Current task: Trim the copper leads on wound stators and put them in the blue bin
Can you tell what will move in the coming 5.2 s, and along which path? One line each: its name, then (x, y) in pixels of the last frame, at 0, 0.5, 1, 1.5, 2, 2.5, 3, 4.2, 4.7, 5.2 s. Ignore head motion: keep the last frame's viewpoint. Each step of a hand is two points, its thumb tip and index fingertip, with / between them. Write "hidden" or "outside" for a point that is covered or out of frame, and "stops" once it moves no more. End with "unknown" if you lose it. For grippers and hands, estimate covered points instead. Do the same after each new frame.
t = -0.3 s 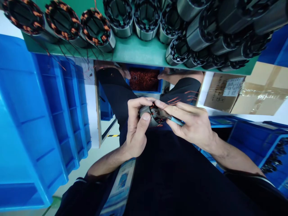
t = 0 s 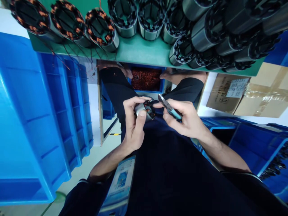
teal-handled wire cutters: (168, 107) (170, 140) (138, 131) (158, 123) (152, 118) (153, 123) (165, 124) (196, 85) (183, 96) (165, 126)
copper-wound stator: (145, 110) (144, 134) outside outside outside outside outside hidden hidden hidden
copper-wound stator: (32, 18) (32, 18) (32, 18) (32, 18) (32, 18) (32, 18) (26, 20) (137, 117) (130, 115) (121, 112)
left hand: (146, 113)/(145, 103) (158, 151)/(116, 117) outside outside outside (11, 37)/outside (37, 23)/(35, 32) (154, 126)/(137, 110) unknown
right hand: (161, 118)/(153, 107) (154, 149)/(157, 140) (129, 140)/(119, 129) (151, 130)/(148, 120) (145, 125)/(143, 115) (149, 129)/(146, 118) (160, 130)/(155, 121) (152, 111)/(156, 111) (154, 116)/(154, 109) (166, 131)/(154, 121)

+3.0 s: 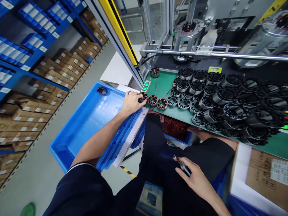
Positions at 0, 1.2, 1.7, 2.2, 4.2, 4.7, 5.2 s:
teal-handled wire cutters: (182, 165) (193, 133) (189, 136) (180, 155) (170, 139) (173, 134) (189, 155)
copper-wound stator: (142, 98) (168, 140) (165, 137) (162, 134) hidden (163, 138) (171, 147)
left hand: (146, 100)/(142, 100) (174, 149)/(169, 136) unknown
right hand: (177, 167)/(175, 159) (175, 137)/(177, 140) (176, 140)/(176, 139) (181, 159)/(174, 148) (167, 137)/(170, 144) (167, 136)/(168, 137) (179, 161)/(176, 155)

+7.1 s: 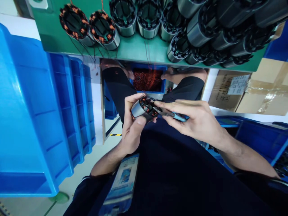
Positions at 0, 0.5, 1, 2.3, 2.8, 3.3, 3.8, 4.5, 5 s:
teal-handled wire cutters: (169, 114) (172, 120) (173, 113) (162, 98) (158, 106) (161, 108) (162, 107) (166, 112) (185, 96)
copper-wound stator: (144, 109) (146, 112) (146, 112) (134, 106) outside outside outside stops
copper-wound stator: (76, 25) (76, 25) (76, 25) (76, 25) (76, 25) (76, 25) (76, 25) (41, 31) (124, 104)
left hand: (144, 117)/(144, 97) (147, 119)/(145, 99) (151, 120)/(142, 103) (131, 102)/(128, 96) outside outside unknown
right hand: (168, 117)/(155, 103) (172, 119)/(154, 105) (173, 115)/(159, 96) (162, 102)/(154, 93) (154, 109)/(152, 103) (156, 111)/(155, 103) (157, 108)/(154, 102) (163, 113)/(158, 108) (148, 106)/(147, 81)

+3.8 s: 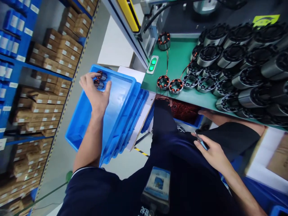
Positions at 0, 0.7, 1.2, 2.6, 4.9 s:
teal-handled wire cutters: (200, 141) (203, 148) (234, 143) (211, 156) (202, 133)
copper-wound stator: (163, 83) (151, 84) (184, 130) (191, 133) (186, 132)
right hand: (195, 141)/(192, 134) (200, 148)/(195, 141) (204, 138)/(207, 124) (210, 161)/(203, 142) (192, 142)/(188, 136)

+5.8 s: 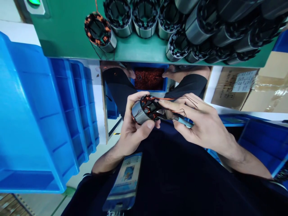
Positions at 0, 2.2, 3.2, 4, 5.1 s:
teal-handled wire cutters: (176, 118) (170, 114) (163, 99) (152, 111) (157, 119)
copper-wound stator: (145, 110) (151, 116) (103, 113) outside outside
left hand: (153, 122)/(146, 95) (140, 113)/(152, 107) (64, 116)/(74, 108) outside (112, 44)/(82, 14)
right hand: (175, 119)/(160, 102) (173, 115)/(156, 101) (160, 105)/(151, 92) (147, 114)/(143, 105) (156, 121)/(148, 113)

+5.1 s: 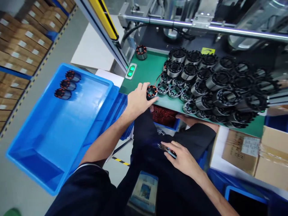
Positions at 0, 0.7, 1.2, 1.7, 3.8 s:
teal-handled wire cutters: (167, 150) (190, 132) (190, 130) (185, 139) (165, 124)
copper-wound stator: (151, 92) (165, 134) (168, 133) hidden (152, 126)
left hand: (157, 97)/(150, 85) (169, 143)/(172, 129) (169, 143)/(164, 135) unknown
right hand: (166, 151)/(161, 142) (173, 132)/(175, 126) (175, 135)/(175, 138) (179, 145)/(177, 136) (160, 125)/(160, 128)

